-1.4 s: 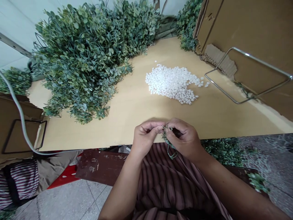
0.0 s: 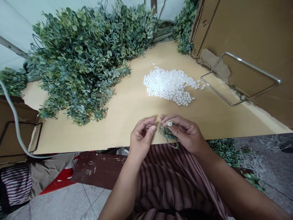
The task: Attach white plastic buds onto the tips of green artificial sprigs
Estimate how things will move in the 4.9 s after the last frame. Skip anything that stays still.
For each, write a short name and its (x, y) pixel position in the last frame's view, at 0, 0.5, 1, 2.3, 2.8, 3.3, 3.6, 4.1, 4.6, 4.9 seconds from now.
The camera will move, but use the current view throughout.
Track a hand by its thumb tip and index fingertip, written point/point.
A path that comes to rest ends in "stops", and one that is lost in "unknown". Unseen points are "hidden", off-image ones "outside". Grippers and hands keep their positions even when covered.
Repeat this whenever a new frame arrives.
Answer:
green artificial sprig: (168, 133) (166, 132) (158, 126) (162, 124) (170, 129) (169, 139) (168, 144) (164, 144) stops
white plastic bud: (170, 123) (167, 129) (149, 123) hidden hidden (159, 148) (160, 155) hidden hidden hidden
left hand: (158, 126)/(158, 120) (175, 134)/(169, 120) (164, 128)/(155, 121) (157, 123)/(154, 125) (159, 119)/(158, 128) (147, 96)/(151, 95) (149, 95)/(151, 96) (167, 125)/(164, 121) (168, 127)/(163, 124) (170, 127)/(165, 124)
right hand: (168, 127)/(164, 128) (167, 129)/(162, 126) (163, 129)/(164, 123) (174, 119)/(177, 118) (181, 118)/(180, 123) (176, 125)/(172, 129) (172, 126)/(172, 132) (166, 128)/(166, 133) (167, 128)/(166, 133) (168, 128)/(167, 133)

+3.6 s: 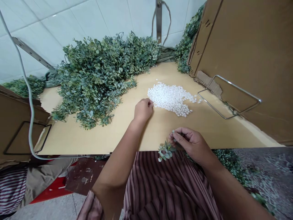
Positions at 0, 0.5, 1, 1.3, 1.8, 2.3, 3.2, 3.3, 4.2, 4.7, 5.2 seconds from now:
green artificial sprig: (167, 150) (164, 150) (164, 148) (165, 148) (164, 150) (168, 147) (165, 142) (166, 140) (165, 137) stops
white plastic bud: hidden (163, 132) (163, 132) (165, 133) (165, 135) (170, 127) hidden hidden hidden hidden hidden
white plastic bud: hidden hidden hidden hidden hidden hidden hidden hidden hidden (164, 118) (163, 124)
left hand: (151, 106)/(153, 107) (166, 132)/(164, 129) (167, 134)/(163, 131) (169, 134)/(165, 131) (171, 137)/(166, 134) (161, 148)/(159, 139) (161, 131)/(169, 134) (162, 129)/(169, 132) (152, 108)/(157, 108) (165, 118)/(163, 116) (166, 126)/(162, 122)
right hand: (171, 133)/(171, 139) (165, 135)/(165, 140) (167, 135)/(166, 140) (168, 135)/(166, 140) (167, 137)/(166, 142) (170, 129)/(169, 132) (166, 137)/(162, 136) (168, 135)/(164, 135) (166, 128)/(165, 129) (167, 128)/(164, 130) (166, 130)/(164, 135)

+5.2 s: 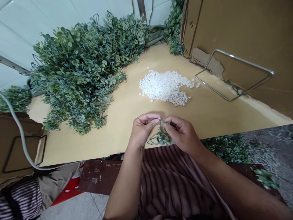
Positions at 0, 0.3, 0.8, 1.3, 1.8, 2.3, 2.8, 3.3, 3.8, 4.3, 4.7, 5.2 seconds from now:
left hand: (162, 121)/(159, 117) (163, 122)/(160, 118) (164, 122)/(161, 119) (166, 122)/(162, 120) (166, 122)/(162, 120) (165, 123)/(162, 120) (166, 123)/(163, 121) (166, 123)/(163, 121) (168, 124)/(165, 122) (169, 123)/(166, 121) (168, 124)/(165, 123) (109, 119)/(108, 114)
right hand: (164, 125)/(163, 130) (164, 125)/(167, 132) (166, 125)/(170, 133) (167, 126)/(171, 133) (167, 126)/(171, 132) (168, 127)/(172, 132) (168, 127)/(171, 133) (165, 126)/(169, 133) (167, 126)/(174, 135) (166, 124)/(173, 133) (165, 125)/(171, 134) unknown

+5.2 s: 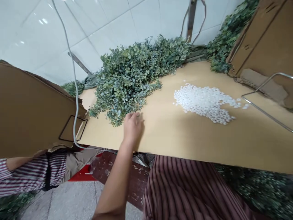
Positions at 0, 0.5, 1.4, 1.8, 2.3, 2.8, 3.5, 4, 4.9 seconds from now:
green artificial sprig: hidden (130, 112) (196, 131) (200, 133) (200, 136) (199, 134) (195, 138) (199, 138) (202, 136)
left hand: (142, 119)/(141, 114) (137, 115)/(139, 117) (199, 150)/(209, 153) (190, 133)/(192, 128) (205, 130)/(193, 127) (204, 130)/(197, 127) (197, 130)/(193, 126) (201, 130)/(196, 127) (204, 130)/(199, 130)

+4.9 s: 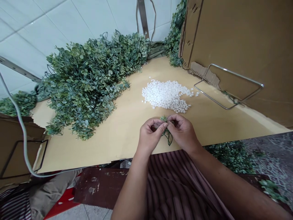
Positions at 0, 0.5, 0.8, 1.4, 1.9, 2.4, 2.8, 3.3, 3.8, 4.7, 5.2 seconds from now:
green artificial sprig: (166, 130) (165, 126) (169, 127) (181, 129) (184, 131) (178, 139) (179, 138) (173, 138) (172, 139) (171, 140) (170, 141)
white plastic bud: hidden hidden hidden hidden hidden (168, 121) (170, 124) (165, 123) (166, 125) (166, 127) hidden
left hand: (167, 123)/(163, 125) (164, 121)/(161, 124) (165, 129)/(167, 132) (158, 129)/(159, 129) (153, 108)/(155, 108) (173, 123)/(172, 121) (173, 126)/(175, 123) (171, 125)/(167, 122) (172, 127)/(167, 124) (168, 128)/(168, 125) (169, 126)/(168, 125)
right hand: (165, 123)/(168, 123) (166, 120)/(168, 122) (170, 116)/(170, 119) (185, 114)/(183, 118) (179, 117)/(179, 122) (171, 124)/(171, 126) (173, 124)/(173, 126) (170, 126)/(170, 131) (171, 128)/(173, 134) (170, 129)/(174, 135) (169, 128)/(170, 134)

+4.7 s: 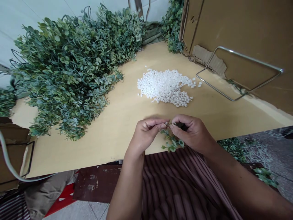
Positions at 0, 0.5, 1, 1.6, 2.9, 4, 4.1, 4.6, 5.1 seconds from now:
green artificial sprig: (172, 139) (171, 139) (170, 136) (171, 136) (166, 133) (167, 130) (167, 133) stops
left hand: (169, 125)/(169, 122) (169, 122)/(168, 122) (168, 122)/(167, 120) (171, 121)/(170, 119) (166, 118)/(162, 120) (138, 96)/(141, 95) (138, 95)/(140, 96) (162, 119)/(159, 116) (161, 120)/(157, 117)
right hand: (171, 126)/(176, 132) (170, 125)/(171, 131) (170, 124)/(168, 128) (171, 123)/(169, 128) (164, 128)/(162, 119) (165, 123)/(162, 123) (165, 125)/(162, 123) (162, 124)/(162, 127) (165, 123)/(164, 126)

